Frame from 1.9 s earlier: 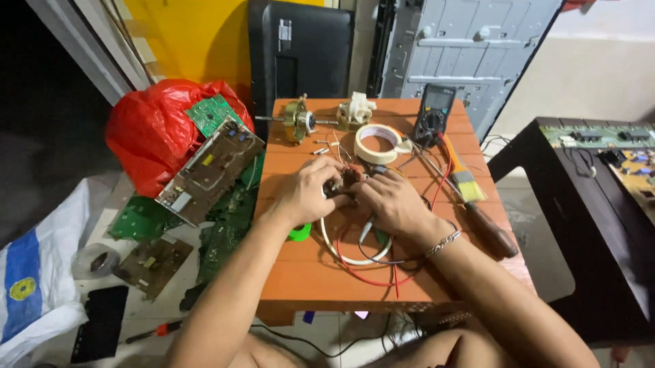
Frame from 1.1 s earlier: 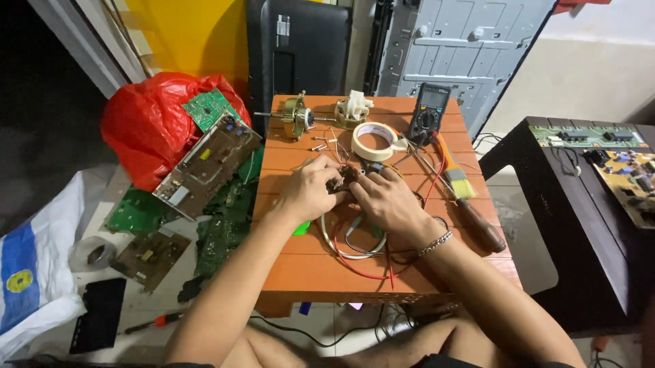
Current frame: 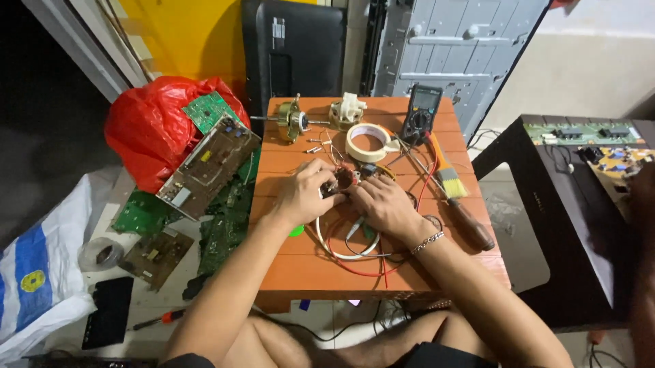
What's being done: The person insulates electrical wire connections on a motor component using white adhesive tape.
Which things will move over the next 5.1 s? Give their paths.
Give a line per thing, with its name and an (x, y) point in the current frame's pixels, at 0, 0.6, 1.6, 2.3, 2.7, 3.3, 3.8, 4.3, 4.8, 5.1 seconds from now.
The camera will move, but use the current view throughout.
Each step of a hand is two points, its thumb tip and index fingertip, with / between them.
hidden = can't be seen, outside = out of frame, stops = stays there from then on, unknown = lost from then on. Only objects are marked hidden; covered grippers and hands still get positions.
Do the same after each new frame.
black and grey pen-shaped probe with cord: (359, 222) (358, 218) (412, 190) (401, 179) (403, 174) (408, 176) (362, 214) (357, 220) (353, 220) (350, 219)
right hand: (358, 195)/(354, 191) (356, 193)/(359, 194) (396, 177)/(373, 168) (364, 175)/(363, 188) (362, 172)/(363, 189) (366, 169)/(355, 185) (360, 193)/(359, 193) (353, 192)/(355, 192) stops

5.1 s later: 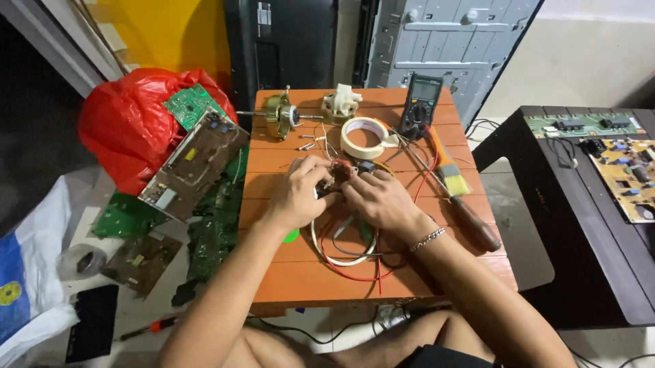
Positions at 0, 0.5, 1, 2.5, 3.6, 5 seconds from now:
black and grey pen-shaped probe with cord: (348, 221) (361, 208) (368, 190) (356, 198) (364, 187) (364, 184)

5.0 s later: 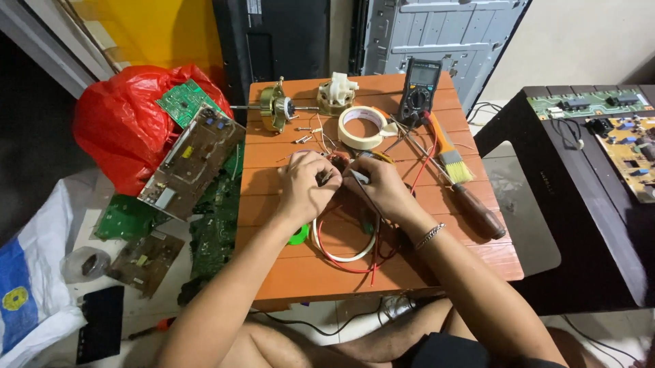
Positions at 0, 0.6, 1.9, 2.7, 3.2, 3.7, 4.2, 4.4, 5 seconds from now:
black and grey pen-shaped probe with cord: (361, 178) (372, 168) (365, 165) (360, 177) (359, 185) (361, 183) (359, 181) (358, 183) (345, 214)
left hand: (340, 179)/(338, 181) (337, 178)/(336, 180) (338, 183)/(343, 178) (338, 178)/(338, 175) (334, 184)/(333, 177) (334, 186)/(336, 169) (336, 191)/(336, 168) (331, 194)/(333, 167) (327, 172)/(329, 168)
right hand: (345, 185)/(348, 177) (350, 174)/(347, 173) (346, 182)/(349, 182) (348, 195)/(350, 191) (351, 194)/(351, 189) (349, 190)/(349, 188) (353, 188)/(348, 181) (349, 189)/(346, 180) (333, 197)/(337, 195)

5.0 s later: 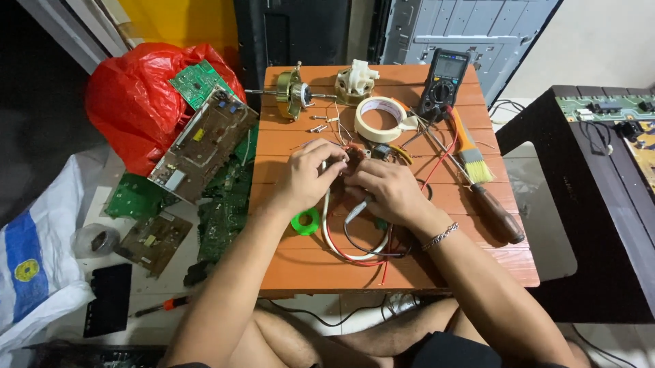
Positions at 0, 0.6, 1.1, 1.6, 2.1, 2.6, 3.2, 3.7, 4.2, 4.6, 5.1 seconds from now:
black and grey pen-shaped probe with cord: (359, 208) (368, 192) (370, 191) (369, 185) (367, 187) (367, 182) (374, 182) (376, 174) (379, 174) (376, 181) (459, 189)
left hand: (343, 163)/(345, 159) (345, 180)/(347, 171) (339, 180)/(343, 178) (343, 175)/(345, 169) (346, 175)/(346, 169) (349, 167)/(348, 168) (342, 176)/(345, 167) (346, 173)/(343, 170) (344, 166)/(341, 172) (345, 166)/(347, 167) (351, 168)/(354, 158)
right hand: (348, 189)/(353, 187) (358, 180)/(358, 177) (360, 183)/(369, 178) (357, 172)/(361, 168) (356, 174)/(362, 168) (355, 184)/(360, 177) (357, 175)/(359, 173) (360, 172)/(358, 170) (357, 166)/(358, 156) (355, 175)/(363, 167) (422, 191)/(413, 165)

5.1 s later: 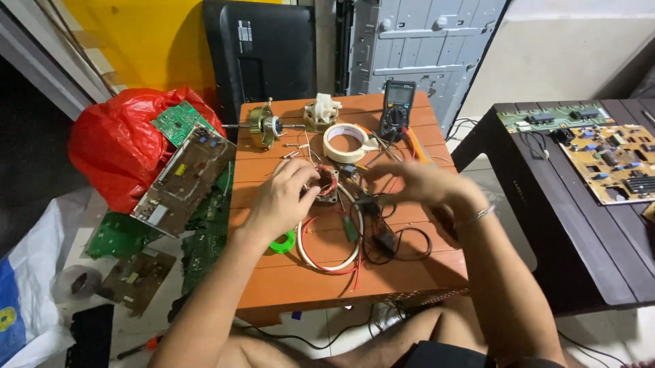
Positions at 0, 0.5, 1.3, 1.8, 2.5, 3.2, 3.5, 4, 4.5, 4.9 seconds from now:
small piece of white tape: (370, 145) (366, 142) hidden hidden (356, 139) (327, 157) (318, 171) (317, 178) stops
left hand: (316, 189)/(319, 179) (305, 166)/(307, 160) (300, 175)/(303, 165) (303, 179)/(306, 165) (305, 187)/(313, 175) (309, 181)/(308, 181) stops
right hand: (380, 204)/(373, 182) (363, 142)/(369, 138) (355, 151)/(363, 142) (355, 142)/(364, 135) (352, 140)/(360, 132) (327, 159)/(331, 153) (316, 177)/(317, 161) (321, 178)/(321, 170) (316, 183)/(320, 175) (315, 185)/(319, 173)

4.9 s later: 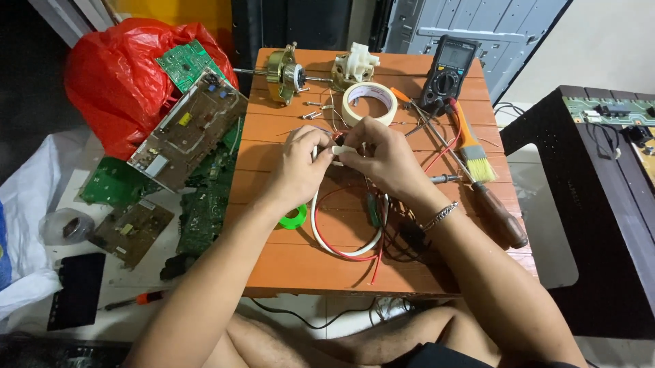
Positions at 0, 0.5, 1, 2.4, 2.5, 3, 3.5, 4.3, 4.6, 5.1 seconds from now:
left hand: (331, 153)/(333, 153) (332, 154)/(334, 154) (333, 159)/(335, 154) (341, 155)/(340, 146) (340, 155)/(340, 147) (343, 151)/(340, 148) (336, 154)/(334, 141) (337, 155)/(335, 137) (335, 157)/(340, 137) (334, 157)/(340, 154)
right hand: (341, 159)/(347, 145) (341, 163)/(343, 141) (343, 160)/(346, 139) (350, 153)/(343, 122) (350, 153)/(344, 122) (353, 149)/(344, 110) (352, 137)/(349, 109) (341, 147)/(345, 149) (345, 154)/(341, 148) (352, 158)/(348, 157)

